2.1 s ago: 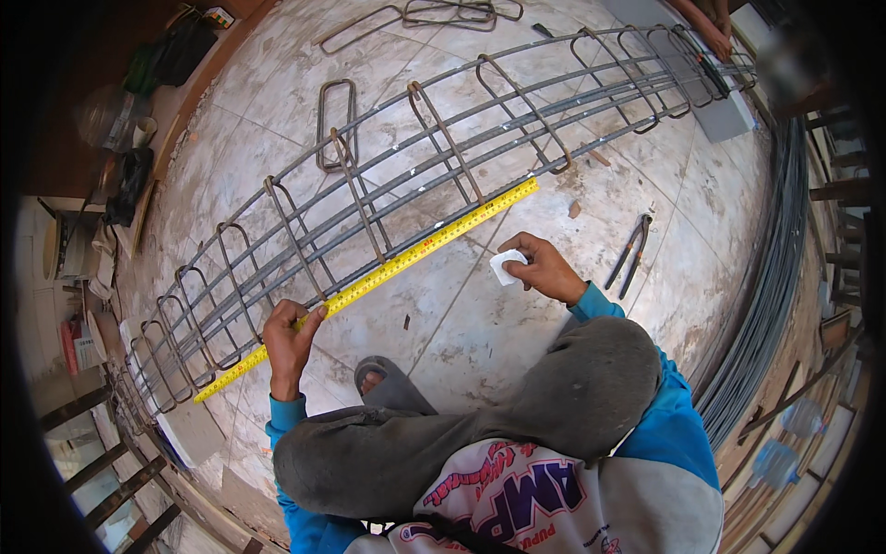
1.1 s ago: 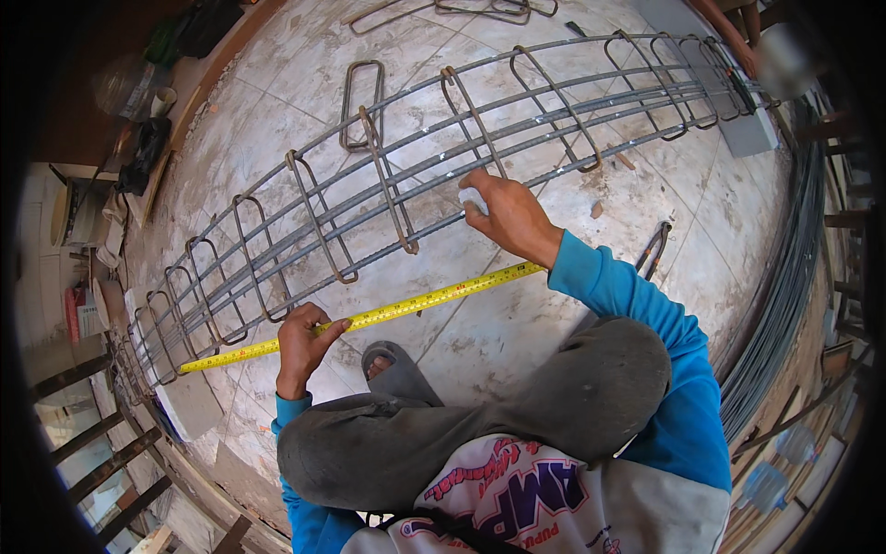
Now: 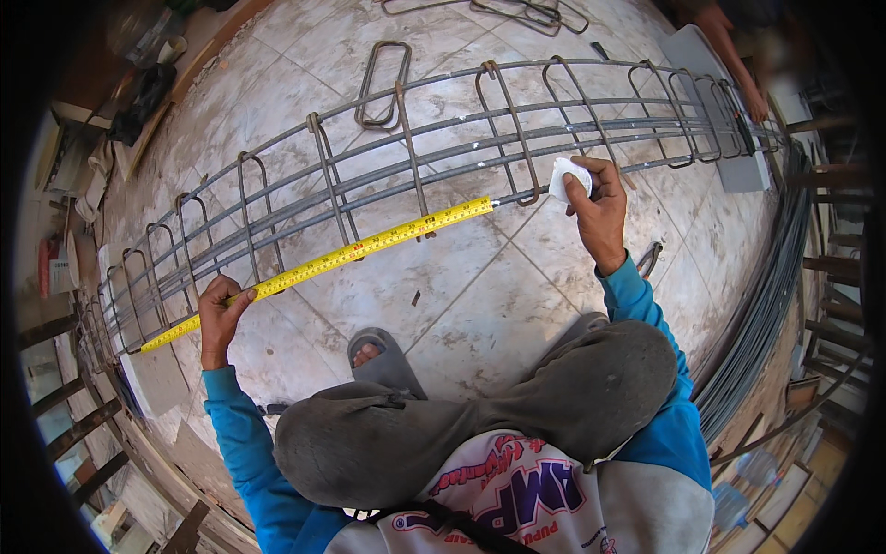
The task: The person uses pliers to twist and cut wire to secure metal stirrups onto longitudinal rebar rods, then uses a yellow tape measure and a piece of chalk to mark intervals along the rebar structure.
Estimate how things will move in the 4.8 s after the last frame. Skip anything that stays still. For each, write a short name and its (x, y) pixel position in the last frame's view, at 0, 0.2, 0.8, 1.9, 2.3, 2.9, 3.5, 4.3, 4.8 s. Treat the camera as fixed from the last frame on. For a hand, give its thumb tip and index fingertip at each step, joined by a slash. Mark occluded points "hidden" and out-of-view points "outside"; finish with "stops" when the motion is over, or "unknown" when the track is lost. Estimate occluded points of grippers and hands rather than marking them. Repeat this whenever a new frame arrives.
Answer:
yellow tape measure strip: (313, 269) (313, 271) (283, 284) (273, 152) (266, 161) (259, 169) (255, 186) (201, 189) (250, 201)
white chalk piece: (568, 180) (550, 178) (389, 212) (567, 109) (520, 93) (376, 77) (372, 84) (381, 117) (382, 146)
left hand: (252, 293)/(238, 302) (259, 289)/(241, 297) (264, 289)/(245, 297) (242, 166)/(227, 182) (237, 174)/(222, 189) (238, 177)/(222, 190) (231, 202)/(215, 215) (178, 282)/(184, 298) (221, 274)/(224, 287)
right hand: (568, 177)/(575, 160) (551, 174)/(556, 157) (390, 220)/(387, 199) (571, 97)/(573, 90) (518, 85)/(523, 77) (371, 83)/(376, 69) (368, 91)/(370, 76) (382, 126)/(386, 113) (385, 153)/(389, 138)

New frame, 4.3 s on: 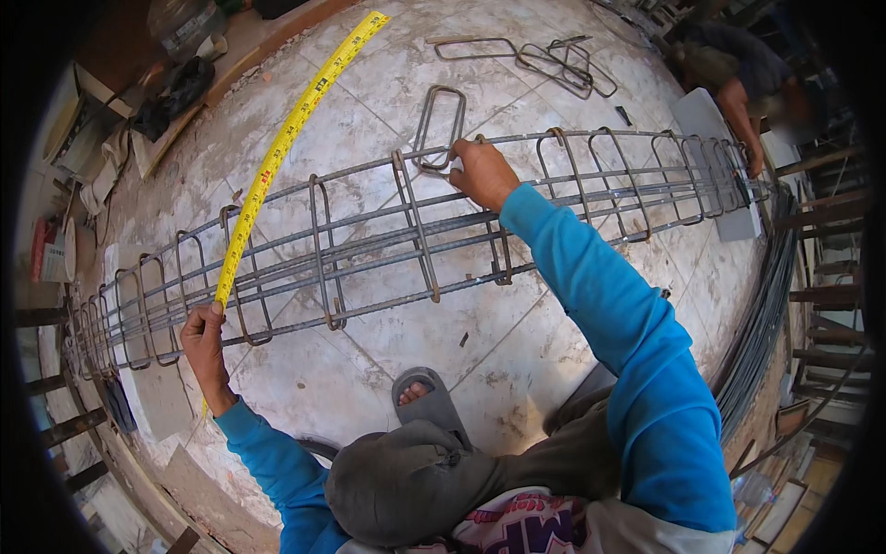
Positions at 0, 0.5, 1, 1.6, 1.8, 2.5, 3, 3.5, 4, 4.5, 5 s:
yellow tape measure strip: (253, 205) (313, 228) (327, 238) (339, 250) (334, 258) (332, 256) (325, 259) (275, 243) (261, 226) (267, 215) (261, 224)
white chalk piece: (455, 165) (460, 194) (459, 191) (454, 190) (458, 209) (470, 218) (486, 257) (553, 321) (492, 362) (511, 350) (375, 149)
left hand: (217, 304)/(220, 323) (273, 302)/(273, 317) (286, 313)/(286, 328) (296, 325)/(296, 340) (295, 328)/(296, 342) (294, 329)/(294, 343) (286, 331)/(287, 347) (228, 313)/(227, 329) (217, 245)/(203, 259) (228, 230)/(212, 243) (236, 233)/(223, 240)
right hand: (456, 174)/(459, 162) (463, 201)/(467, 187) (461, 198)/(462, 183) (455, 200)/(457, 182) (460, 215)/(459, 197) (469, 225)/(470, 206) (482, 264)/(484, 246) (554, 335)/(547, 321) (494, 374)/(483, 357) (513, 356)/(503, 337) (369, 146)/(373, 133)

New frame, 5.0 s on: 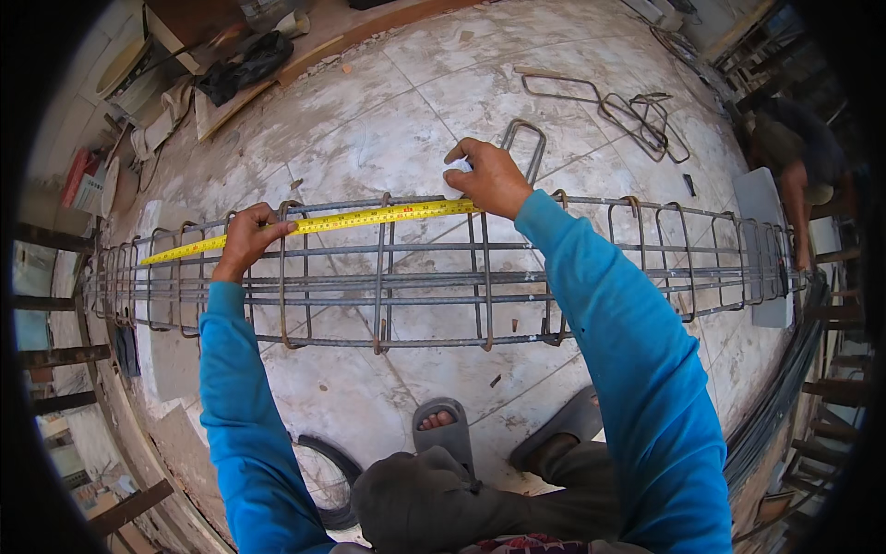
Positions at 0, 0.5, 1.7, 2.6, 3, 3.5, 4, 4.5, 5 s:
yellow tape measure strip: (318, 224) (323, 226) (338, 340) (324, 350) stops
white chalk piece: (455, 180) (436, 176) (485, 249) (437, 323) (446, 304) (434, 188) (433, 240) (435, 250) (438, 262)
left hand: (291, 228)/(276, 231) (290, 233)/(273, 237) (284, 336)/(261, 332) (291, 347)/(269, 342) (292, 352)/(271, 347) (297, 349)/(276, 345) stops
right hand: (451, 177)/(456, 163) (432, 181)/(437, 166) (482, 247)/(486, 228) (434, 328)/(435, 308) (441, 307)/(446, 291) (430, 195)/(440, 176) (436, 245)/(445, 236) (436, 254)/(441, 238) (437, 270)/(444, 259)

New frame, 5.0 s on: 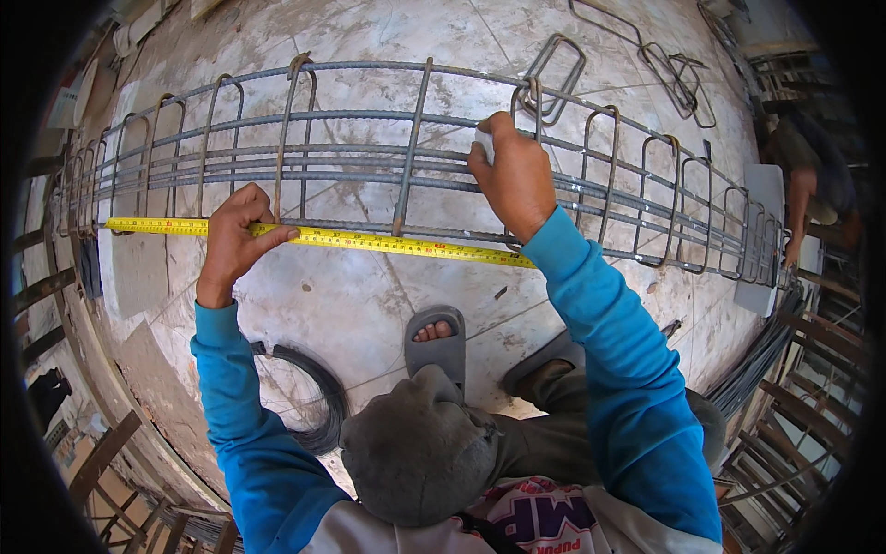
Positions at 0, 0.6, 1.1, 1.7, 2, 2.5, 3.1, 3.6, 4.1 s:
yellow tape measure strip: (330, 240) (329, 243) (326, 246) (293, 308) (253, 287) (269, 247) (266, 238) (257, 235) (256, 239)
white chalk piece: (483, 144) (474, 212) (458, 256) (588, 201) (592, 207) (530, 202) (484, 204) (350, 202) (352, 201)
left hand: (293, 236)/(268, 229) (292, 240)/(268, 234) (289, 242)/(266, 234) (227, 320)/(194, 324) (189, 302)/(155, 308) (201, 251)/(176, 251) (207, 233)/(182, 231) stops
right hand: (480, 153)/(491, 141) (472, 217)/(481, 205) (470, 258)/(473, 240) (589, 201)/(585, 179) (590, 208)/(588, 188) (526, 202)/(528, 181) (478, 203)/(481, 182) (343, 204)/(348, 186) (354, 208)/(362, 189)

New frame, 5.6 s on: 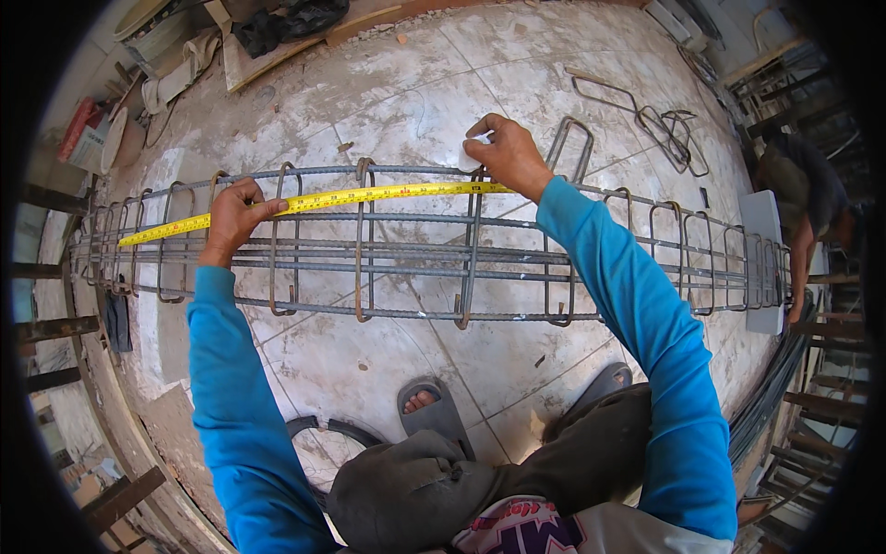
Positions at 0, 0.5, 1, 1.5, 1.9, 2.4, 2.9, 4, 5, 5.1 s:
yellow tape measure strip: (318, 201) (313, 205) (306, 233) (311, 356) (338, 382) (359, 387) (372, 389) (373, 403) (374, 421) (376, 418)
white chalk piece: (473, 152) (444, 149) (437, 160) (440, 181) (440, 193) (442, 200) (436, 224) (437, 255) (442, 254) (443, 273)
left hand: (283, 206)/(258, 212) (286, 209)/(258, 214) (271, 235)/(242, 237) (242, 372)/(217, 374) (267, 399)/(247, 402) (288, 402)/(268, 403) (299, 406)/(280, 407) (303, 414)/(284, 415) (313, 425)/(292, 425) (316, 425)/(295, 425)
right hand: (472, 145)/(478, 139) (438, 154)/(446, 144) (433, 166)/(442, 152) (436, 190)/(445, 178) (436, 196)/(443, 186) (434, 214)/(445, 205) (434, 229)/(441, 208) (435, 260)/(442, 235) (439, 254)/(450, 232) (436, 274)/(446, 252)

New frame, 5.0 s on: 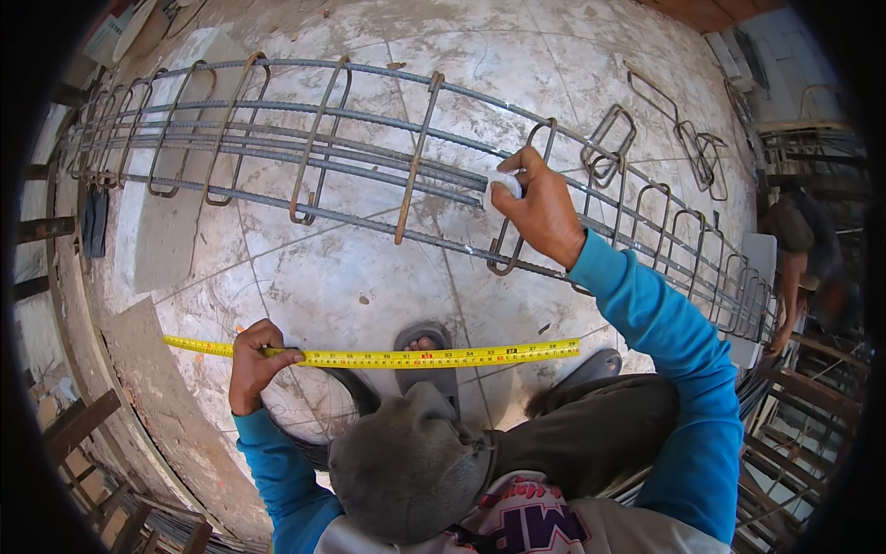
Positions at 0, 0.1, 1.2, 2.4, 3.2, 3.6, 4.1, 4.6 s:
yellow tape measure strip: (371, 360) (374, 357) (378, 357) (284, 256) (294, 190) (281, 174) (277, 88) (309, 91)
white chalk piece: (503, 190) (496, 210) (501, 140) (602, 141) (624, 260) (581, 220) (582, 117) (545, 109)
left hand: (301, 357)/(277, 354) (305, 357)/(281, 354) (318, 358)/(293, 357) (255, 262)/(227, 264) (222, 180)/(196, 174) (206, 156)/(198, 159) (203, 76)/(209, 75) (237, 88)/(243, 79)
right hand: (500, 189)/(514, 170) (490, 209)/(504, 190) (498, 141)/(502, 119) (597, 135)/(597, 122) (634, 251)/(639, 229) (589, 205)/(583, 188) (592, 103)/(583, 96) (543, 101)/(540, 97)

